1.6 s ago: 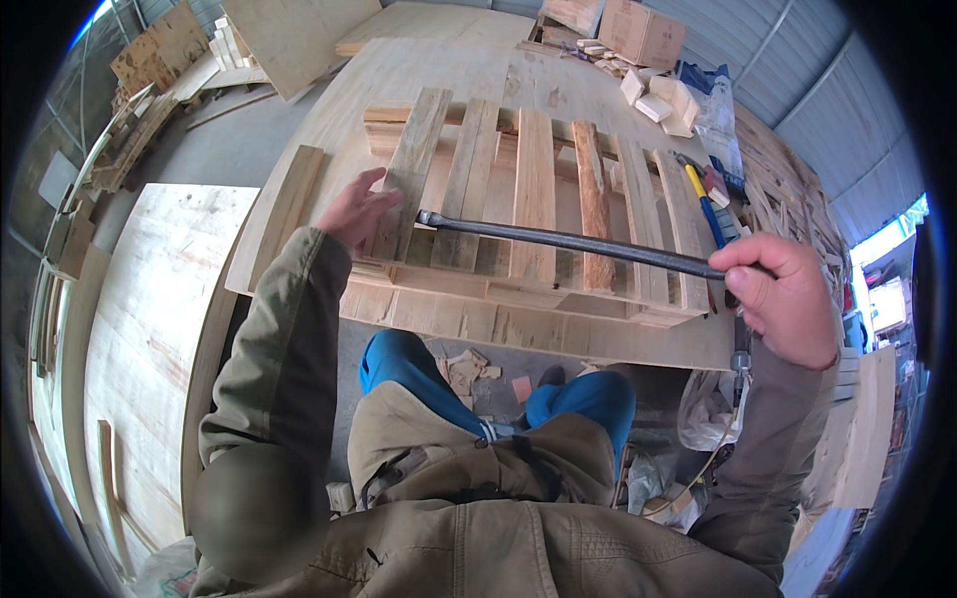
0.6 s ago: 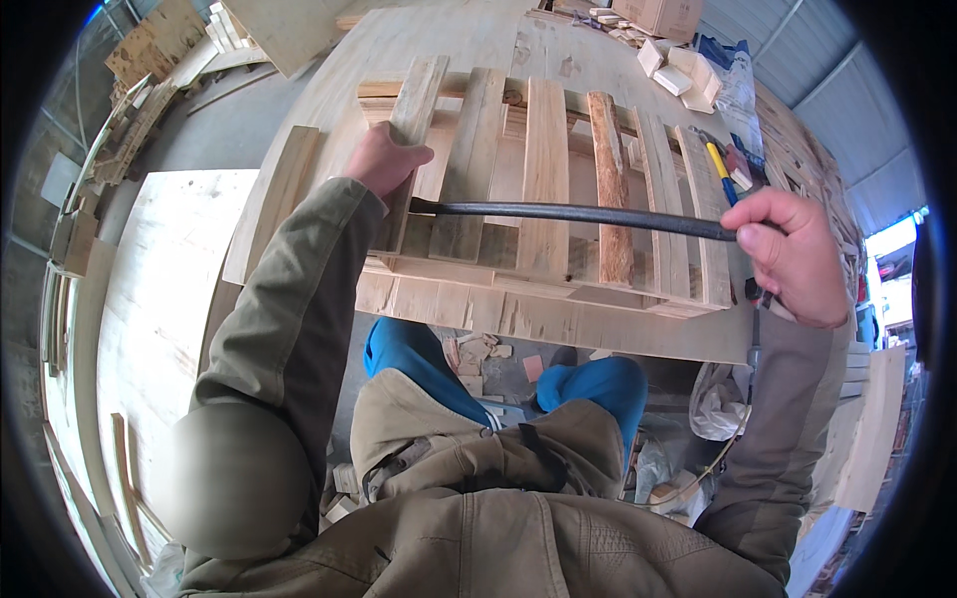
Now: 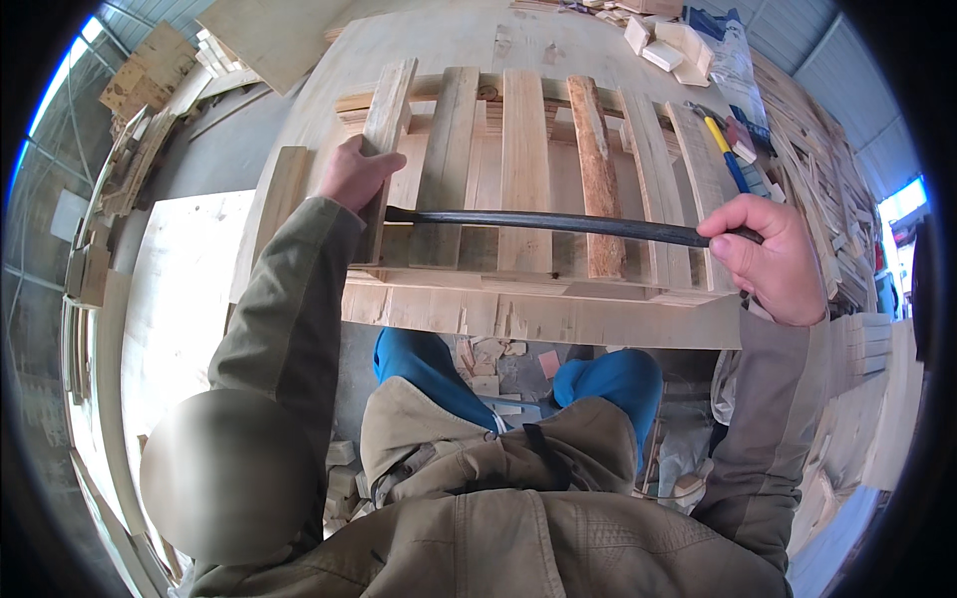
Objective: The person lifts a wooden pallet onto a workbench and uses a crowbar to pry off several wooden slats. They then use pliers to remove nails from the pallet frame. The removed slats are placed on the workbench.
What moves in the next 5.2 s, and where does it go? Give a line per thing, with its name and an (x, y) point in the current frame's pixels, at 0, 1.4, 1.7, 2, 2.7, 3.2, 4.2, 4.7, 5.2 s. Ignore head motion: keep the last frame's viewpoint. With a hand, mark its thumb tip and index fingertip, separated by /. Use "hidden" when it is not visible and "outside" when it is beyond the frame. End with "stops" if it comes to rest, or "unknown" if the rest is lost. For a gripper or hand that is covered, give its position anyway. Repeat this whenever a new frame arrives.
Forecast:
black steel crowbar: (561, 223) (540, 233) (547, 235) (535, 241) (527, 250) (523, 261) (629, 186) (615, 132) (602, 130)
pale wooden slat: (380, 157) (379, 155) (378, 140) (283, 162) (285, 223) stops
left hand: (401, 159)/(382, 154) (398, 146)/(388, 150) (397, 140)/(375, 137) (302, 163)/(283, 159) (300, 233)/(263, 208) (270, 248)/(241, 228) (477, 215)/(434, 149) (468, 212)/(432, 149) (470, 211)/(433, 149)
right hand: (717, 247)/(706, 235) (687, 262)/(683, 254) (695, 278)/(693, 267) (687, 293)/(687, 282) (672, 318)/(670, 307) (646, 336)/(644, 317) (722, 267)/(734, 266) (725, 179)/(738, 168) (689, 169)/(704, 163)

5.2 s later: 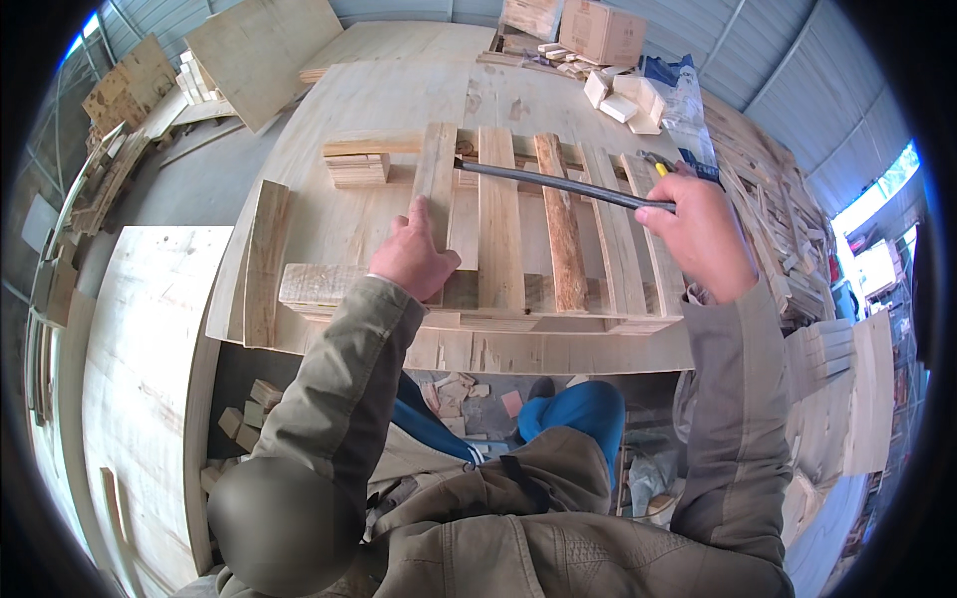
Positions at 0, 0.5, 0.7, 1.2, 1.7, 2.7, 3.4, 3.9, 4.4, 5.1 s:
black steel crowbar: (568, 184) (570, 198) (572, 200) (561, 217) (565, 213) (598, 291) (605, 297) (597, 301) (596, 304) (588, 309)
left hand: (447, 256)/(413, 198) (439, 257)/(410, 197) (439, 257)/(409, 197) (437, 257)/(407, 195) (444, 249)/(410, 194) (449, 232)/(412, 192) (459, 197)/(414, 148) (446, 195)/(417, 144) (440, 194)/(414, 142) (437, 190)/(409, 140)
right hand: (641, 214)/(654, 208) (635, 233)/(647, 230) (636, 237)/(646, 235) (627, 268)/(633, 269) (630, 262)/(636, 261) (708, 327)/(710, 317) (705, 336)/(712, 324) (702, 345)/(713, 334) (694, 348)/(711, 335) (685, 353)/(699, 340)

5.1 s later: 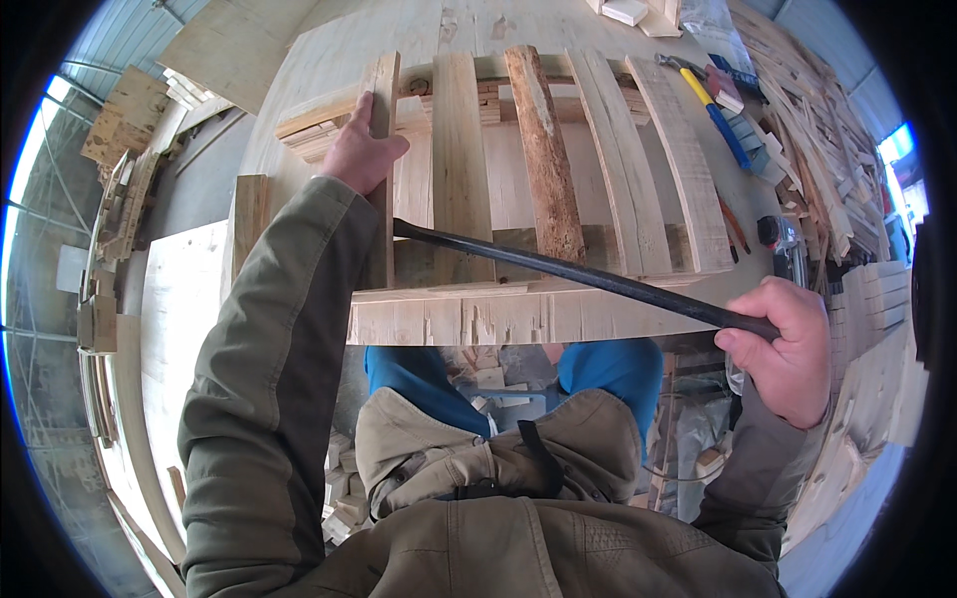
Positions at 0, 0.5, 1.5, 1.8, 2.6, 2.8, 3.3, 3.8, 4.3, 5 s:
black steel crowbar: (583, 275) (582, 270) (578, 275) (573, 270) (551, 268) (550, 267) (551, 266) (554, 282) (533, 288) (516, 288)
greyish wooden slat: (380, 166) (371, 157) (376, 162) (377, 163) (349, 159) (252, 193) (238, 271) (248, 252) (243, 260) (243, 260)
left hand: (399, 142)/(362, 95) (395, 134)/(350, 85) (399, 140)/(362, 94) (398, 135)/(368, 98) (371, 124)/(333, 94) (278, 160)/(246, 123) (252, 252)/(218, 218) (275, 244)/(252, 215) (231, 250)/(212, 233) (487, 392)/(488, 362)
right hand: (718, 340)/(739, 322) (707, 331)/(725, 312) (704, 342)/(724, 320) (698, 332)/(712, 320) (676, 359)/(688, 352) (669, 367)/(680, 360) (665, 377)/(676, 371) (659, 388)/(668, 383) (622, 403)/(630, 394) (575, 413)/(591, 411)

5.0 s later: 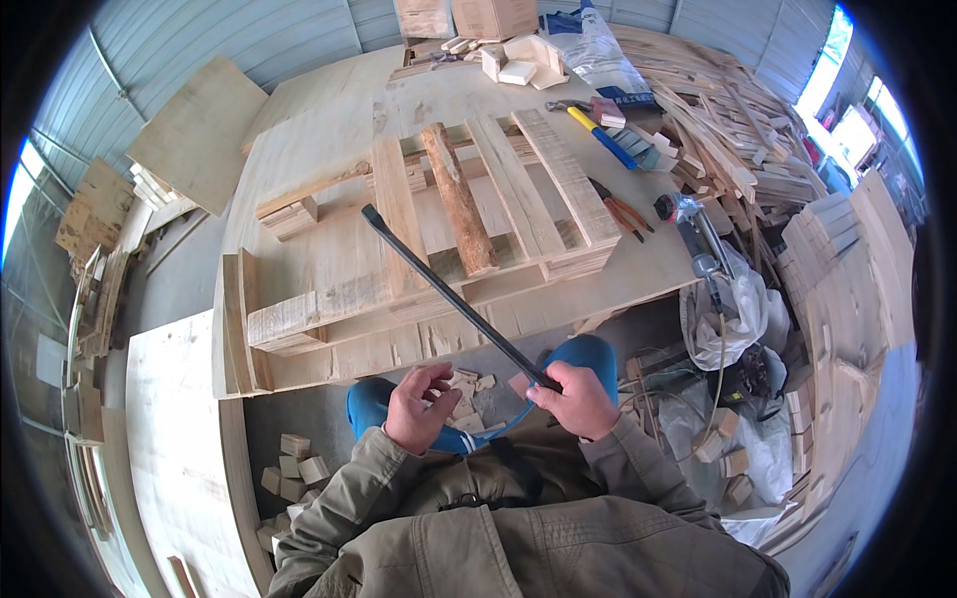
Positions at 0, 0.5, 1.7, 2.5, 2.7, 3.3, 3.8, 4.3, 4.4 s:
black steel crowbar: (456, 300) (502, 283) (560, 239) (563, 250) (565, 261) (555, 271) (559, 261) (541, 189) (537, 176)
left hand: (453, 394)/(448, 368) (454, 392)/(447, 371) (460, 411)/(459, 398) (372, 294)/(349, 271) (367, 293)/(353, 273) (357, 298)/(347, 275) (348, 299)/(344, 293) (445, 278)/(413, 232) (448, 280)/(416, 234)
right hand: (531, 392)/(545, 389) (598, 380)/(606, 374) (687, 250)/(682, 237) (685, 268)/(685, 250) (688, 281)/(689, 264) (668, 299)/(671, 284) (678, 293)/(679, 280) (645, 219)/(647, 211) (636, 204)/(636, 197)

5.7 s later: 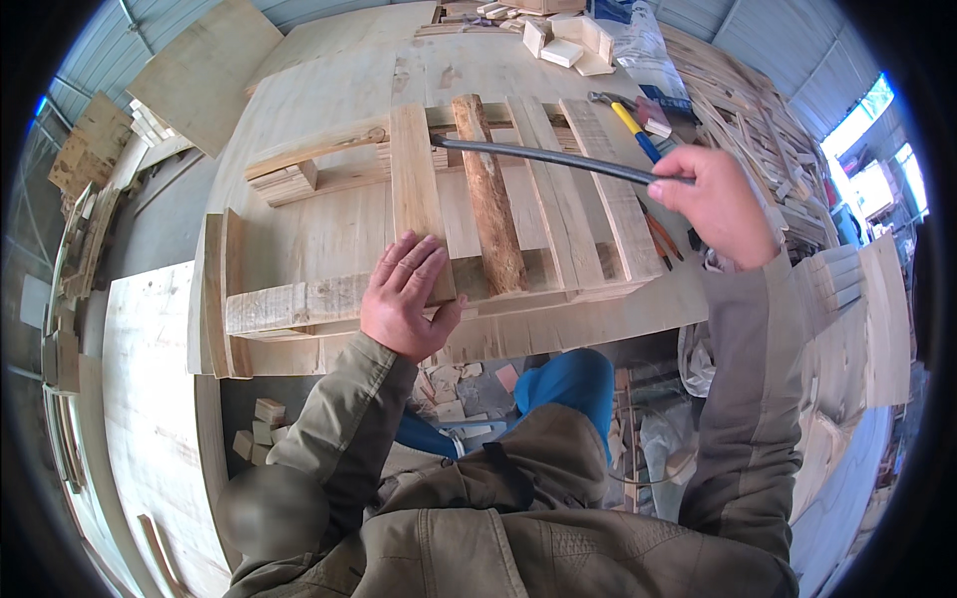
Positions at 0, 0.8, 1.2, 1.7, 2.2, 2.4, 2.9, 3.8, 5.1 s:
black steel crowbar: (565, 158) (567, 180) (555, 183) (547, 201) (556, 159) (554, 170) (542, 196) (517, 204) (458, 258)
wide light wooden slat: (417, 200) (417, 200) (414, 199) (411, 198) (404, 197) (398, 199) (372, 192) (351, 187) (350, 185)
left hand: (458, 298)/(443, 251) (446, 293)/(441, 250) (452, 290)/(440, 247) (447, 288)/(435, 253) (433, 289)/(421, 250) (419, 293)/(414, 250) (356, 288)/(342, 226) (308, 276)/(306, 220) (301, 274)/(300, 229)
right hand: (655, 191)/(657, 182) (648, 227)/(653, 214) (633, 226)/(638, 215) (623, 252)/(624, 239) (659, 196)/(654, 181) (651, 197)/(647, 183) (636, 240)/(632, 223) (598, 252)/(597, 240) (504, 322)/(516, 314)

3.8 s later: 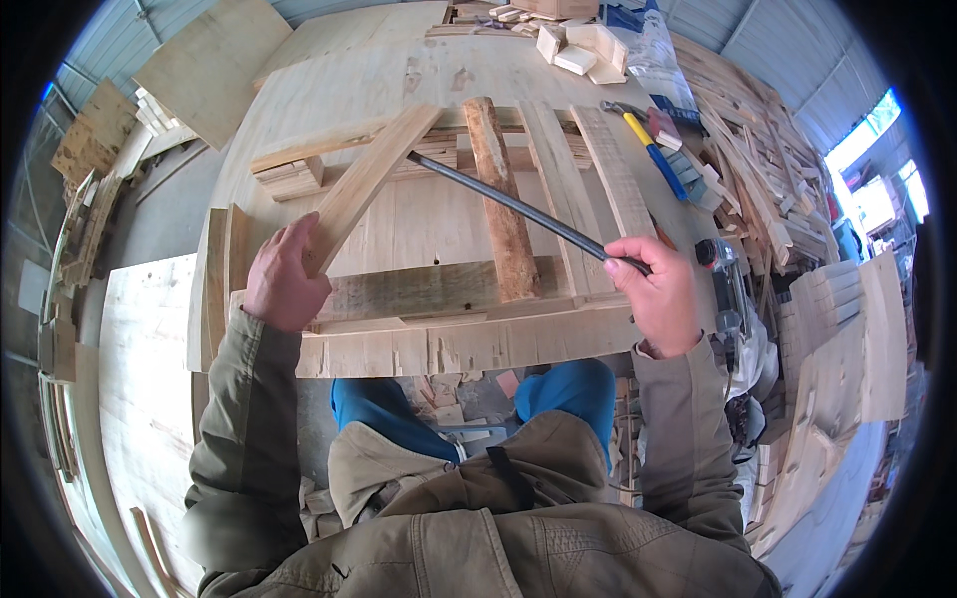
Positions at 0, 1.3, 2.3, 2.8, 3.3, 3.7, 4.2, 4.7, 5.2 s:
black steel crowbar: (531, 212) (469, 264) (452, 226) (453, 261) (456, 268) (414, 243) (398, 254) (397, 247) (388, 243)
left hand: (314, 276)/(313, 218) (307, 273)/(307, 227) (332, 266)/(314, 228) (324, 266)/(297, 219) (326, 268)/(299, 222) (328, 271)/(301, 224) (333, 264)/(309, 218) (331, 257)/(312, 214) (343, 266)/(276, 207)
right hand: (610, 264)/(609, 251) (515, 331)/(526, 323) (539, 281)/(539, 272) (535, 342)/(539, 333) (500, 352)/(510, 368) (442, 343)/(450, 364) (414, 366)/(410, 348) (422, 348)/(416, 338) (423, 332)/(409, 329)

